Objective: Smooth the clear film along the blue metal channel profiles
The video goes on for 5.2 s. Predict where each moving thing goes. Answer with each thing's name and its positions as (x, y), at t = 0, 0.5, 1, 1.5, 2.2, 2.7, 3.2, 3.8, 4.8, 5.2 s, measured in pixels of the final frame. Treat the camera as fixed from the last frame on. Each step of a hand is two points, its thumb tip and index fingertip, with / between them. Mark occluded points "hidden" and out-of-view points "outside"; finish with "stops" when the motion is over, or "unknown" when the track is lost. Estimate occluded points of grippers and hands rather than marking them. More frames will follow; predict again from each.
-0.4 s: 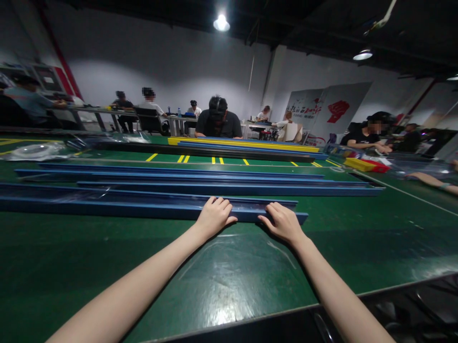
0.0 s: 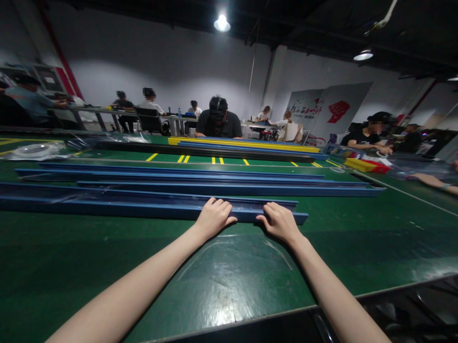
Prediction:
left hand: (237, 220)/(229, 212) (236, 220)/(228, 213) (237, 219)/(227, 214) (236, 220)/(226, 215) (236, 218)/(226, 213) (235, 218)/(231, 210) (235, 219)/(229, 211) (234, 218)/(228, 213) (226, 217)/(216, 209) (226, 216)/(215, 210)
right hand: (258, 215)/(265, 218) (258, 215)/(265, 218) (258, 215)/(265, 218) (258, 215)/(265, 218) (258, 215)/(266, 218) (256, 216)/(254, 212) (250, 217)/(248, 209) (250, 215)/(250, 209) (236, 214)/(240, 213) (237, 213)/(242, 214)

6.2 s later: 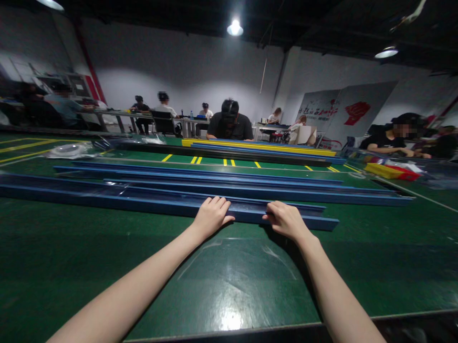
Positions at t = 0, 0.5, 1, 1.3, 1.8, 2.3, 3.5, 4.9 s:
long blue metal channel with clear film: (167, 204) (169, 205) (169, 203) (170, 204) (170, 204) (171, 204) (170, 205) (178, 205)
right hand: (266, 215)/(269, 216) (268, 215)/(273, 217) (262, 217)/(262, 213) (262, 217)/(260, 212) (262, 216)/(262, 212) (262, 216)/(264, 215) (249, 216)/(258, 212) (262, 213)/(268, 216)

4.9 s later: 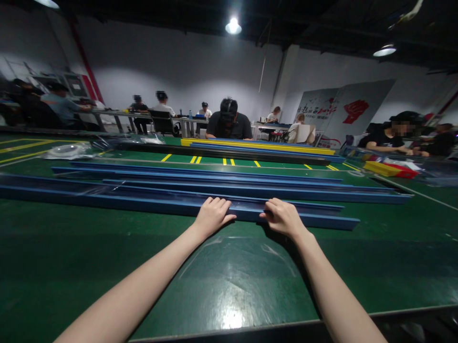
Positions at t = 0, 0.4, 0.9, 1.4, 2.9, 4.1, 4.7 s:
long blue metal channel with clear film: (178, 205) (183, 205) (183, 204) (187, 205) stops
right hand: (262, 212)/(268, 215) (271, 213)/(276, 214) (250, 212)/(257, 212) (260, 212)/(267, 212) (261, 210)/(267, 210) (261, 212)/(261, 208) (261, 211)/(261, 209)

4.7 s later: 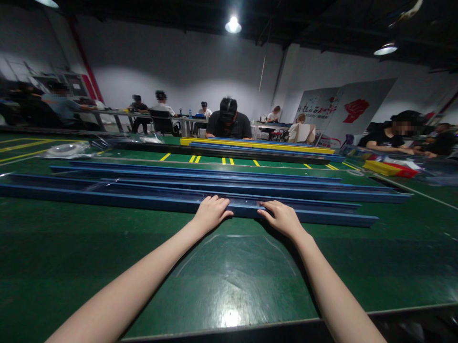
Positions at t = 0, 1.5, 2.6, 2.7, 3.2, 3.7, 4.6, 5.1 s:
long blue metal channel with clear film: (189, 203) (188, 203) (189, 204) (189, 204) (189, 203) (190, 203) (203, 204) (204, 204)
right hand: (259, 210)/(260, 208) (259, 211)/(261, 206) (252, 210)/(256, 209) (252, 210)/(256, 210) (250, 211)/(254, 209) (251, 209)/(255, 209) (261, 211)/(265, 211) (252, 210)/(258, 212)

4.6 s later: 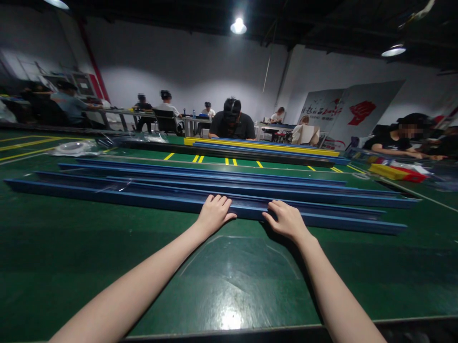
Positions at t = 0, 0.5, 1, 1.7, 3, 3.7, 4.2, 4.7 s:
long blue metal channel with clear film: (206, 204) (207, 204) (217, 205) stops
right hand: (264, 213)/(268, 213) (255, 212)/(261, 214) (266, 212)/(273, 216) (259, 214)/(260, 209) stops

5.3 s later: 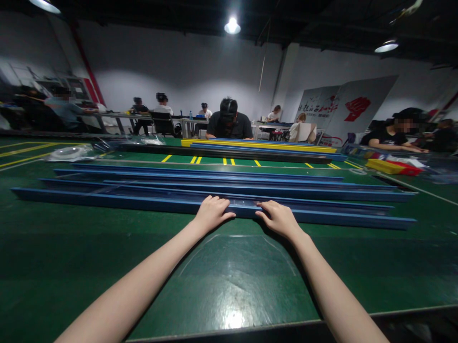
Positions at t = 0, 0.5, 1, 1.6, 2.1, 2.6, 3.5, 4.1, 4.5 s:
long blue metal channel with clear film: (215, 206) (215, 206) (214, 206) (214, 206) (214, 206) (215, 206) (230, 206) (235, 207) (238, 207)
right hand: (258, 212)/(256, 207) (258, 212)/(256, 207) (258, 212)/(257, 207) (258, 212)/(256, 206) (258, 212)/(257, 207) (250, 210)/(253, 212) (262, 209)/(265, 213) (259, 211)/(264, 212) (253, 210)/(259, 212)

